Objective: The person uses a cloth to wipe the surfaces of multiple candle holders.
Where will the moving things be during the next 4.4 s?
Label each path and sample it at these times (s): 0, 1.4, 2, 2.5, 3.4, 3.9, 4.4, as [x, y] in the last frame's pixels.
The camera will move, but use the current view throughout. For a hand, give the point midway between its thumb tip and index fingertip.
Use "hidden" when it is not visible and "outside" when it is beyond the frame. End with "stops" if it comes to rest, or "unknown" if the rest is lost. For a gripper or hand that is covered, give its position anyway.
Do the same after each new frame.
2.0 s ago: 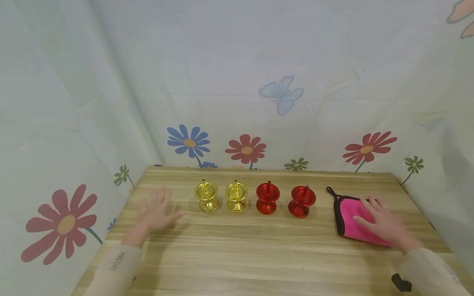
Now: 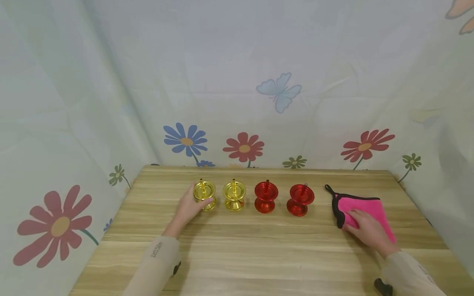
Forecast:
gold candle holder: [205, 195] [201, 198] [211, 202] [224, 206] [252, 222] [257, 224] [259, 223]
pink cloth with black trim: [363, 218] [363, 211] [347, 214] [325, 216] [296, 219] [290, 227] [289, 233]
left hand: [201, 189] [200, 192] [211, 199] [223, 206] [247, 223] [252, 221] [256, 221]
right hand: [338, 218] [361, 198] [341, 198] [316, 201] [284, 202] [268, 210] [266, 213]

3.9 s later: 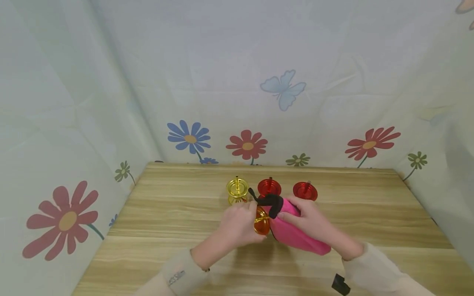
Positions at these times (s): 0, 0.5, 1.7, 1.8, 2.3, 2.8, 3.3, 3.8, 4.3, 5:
gold candle holder: [260, 221] [262, 221] [258, 221] [256, 219] [253, 220] [253, 221] [255, 223] [252, 226] [255, 225] [257, 223]
pink cloth with black trim: [293, 224] [291, 230] [288, 230] [280, 219] [276, 216] [275, 220] [280, 230] [280, 232] [283, 239] [285, 240]
right hand: [271, 208] [268, 210] [269, 209] [267, 214] [265, 223] [260, 220] [258, 216] [258, 223] [259, 220] [261, 220]

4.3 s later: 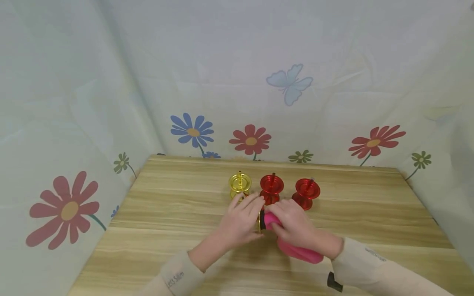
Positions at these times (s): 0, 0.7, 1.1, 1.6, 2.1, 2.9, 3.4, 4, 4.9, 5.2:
gold candle holder: [258, 220] [261, 218] [256, 220] [259, 217] [255, 217] [251, 213] [249, 209] [258, 213] stops
pink cloth with black trim: [287, 235] [289, 236] [288, 233] [290, 234] [287, 229] [294, 230] [299, 225] [286, 233] [283, 237] [286, 238]
left hand: [259, 218] [261, 218] [261, 217] [258, 216] [259, 216] [253, 212] [252, 206] [262, 209] [260, 212] [262, 214]
right hand: [263, 215] [265, 216] [263, 219] [263, 213] [260, 215] [271, 204] [285, 193] [271, 199] [264, 207] [264, 208]

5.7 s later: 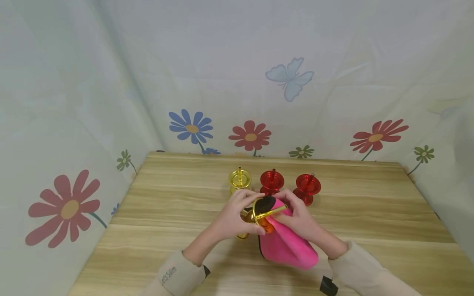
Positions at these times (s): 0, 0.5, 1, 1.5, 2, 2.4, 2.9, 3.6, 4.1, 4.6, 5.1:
gold candle holder: [257, 216] [258, 219] [260, 219] [264, 210] [260, 219] [264, 210] [261, 218] [264, 213] [268, 208] [265, 216] [253, 211]
pink cloth with black trim: [285, 236] [287, 237] [287, 236] [286, 232] [288, 237] [287, 232] [290, 237] [292, 234] [292, 231] [294, 234] [288, 216]
left hand: [262, 211] [263, 211] [261, 203] [260, 203] [262, 206] [262, 203] [263, 204] [269, 206] [265, 202] [269, 211] [250, 198]
right hand: [265, 205] [267, 205] [269, 203] [274, 197] [269, 203] [271, 198] [270, 203] [272, 200] [276, 197] [272, 202] [282, 191]

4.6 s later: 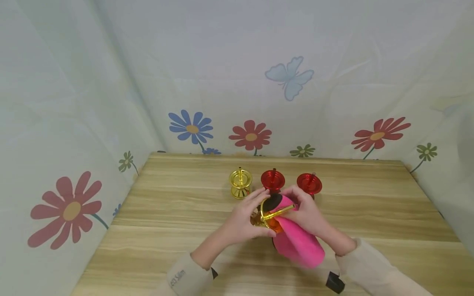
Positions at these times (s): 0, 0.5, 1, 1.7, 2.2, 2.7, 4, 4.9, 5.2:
gold candle holder: [265, 216] [253, 211] [248, 199] [248, 196] [249, 197] [255, 205] [257, 202] stops
pink cloth with black trim: [295, 234] [288, 216] [278, 212] [267, 222] [265, 224] [271, 226] [277, 225] [274, 227] [277, 224]
left hand: [269, 211] [250, 198] [242, 187] [243, 187] [245, 186] [250, 191] [242, 186] stops
right hand: [272, 202] [283, 190] [283, 192] [268, 209] [259, 212] [261, 211] [270, 211] stops

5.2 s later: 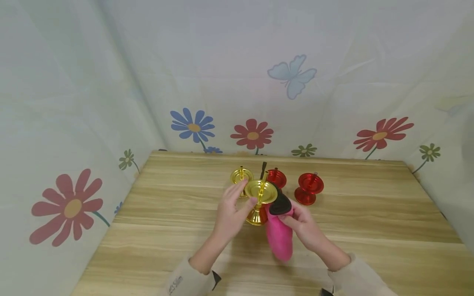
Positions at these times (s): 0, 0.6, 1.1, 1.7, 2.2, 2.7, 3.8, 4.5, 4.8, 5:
gold candle holder: [259, 200] [262, 202] [261, 204] [264, 201] [260, 202] [253, 213] [213, 182] [209, 178] stops
pink cloth with black trim: [279, 224] [280, 226] [282, 224] [284, 222] [281, 224] [281, 230] [297, 229] stops
left hand: [247, 185] [247, 185] [250, 187] [249, 189] [254, 192] [248, 201] [207, 176] [203, 172] stops
right hand: [271, 210] [274, 208] [273, 209] [273, 205] [271, 208] [270, 213] [293, 211] stops

